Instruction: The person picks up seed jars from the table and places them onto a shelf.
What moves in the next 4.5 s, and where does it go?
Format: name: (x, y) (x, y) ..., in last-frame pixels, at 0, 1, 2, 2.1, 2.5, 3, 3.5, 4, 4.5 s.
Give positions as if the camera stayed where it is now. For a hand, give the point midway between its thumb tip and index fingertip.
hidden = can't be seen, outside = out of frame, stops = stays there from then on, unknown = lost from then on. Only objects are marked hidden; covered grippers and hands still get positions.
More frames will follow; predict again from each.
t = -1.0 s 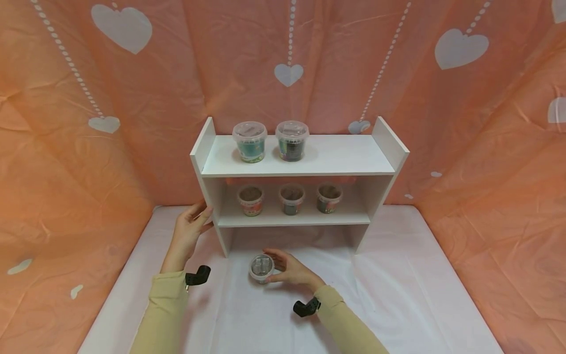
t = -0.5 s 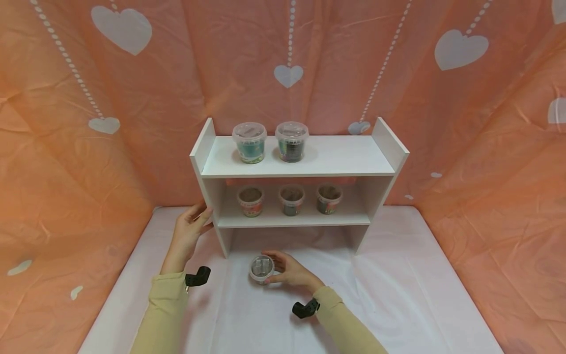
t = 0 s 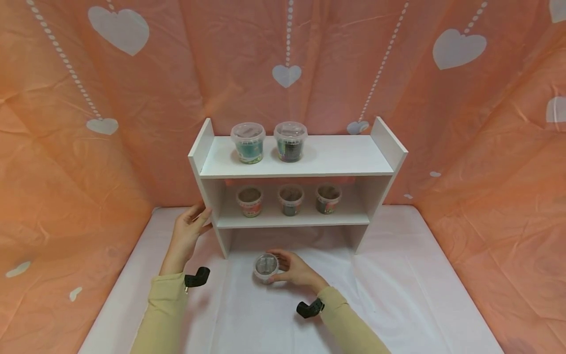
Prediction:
clear lidded plastic seed jar with teal label: (266, 266) (279, 256) (310, 217) (313, 212) (326, 188) (335, 164) (339, 148) (337, 144) (336, 142)
right hand: (265, 267) (278, 255) (310, 214) (313, 209) (326, 184) (335, 158) (338, 140) (336, 135) (335, 133)

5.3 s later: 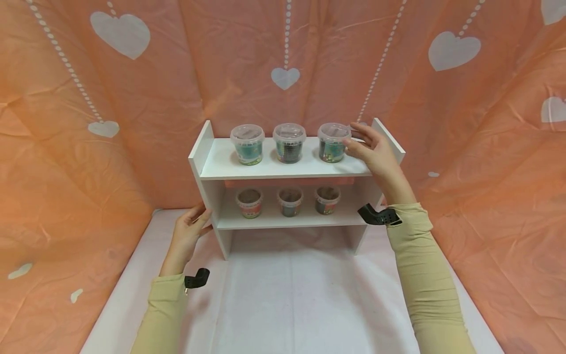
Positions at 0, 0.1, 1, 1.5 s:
left hand: (206, 205) (206, 205) (206, 210) (206, 224)
right hand: (344, 132) (349, 133) (368, 187) (355, 233)

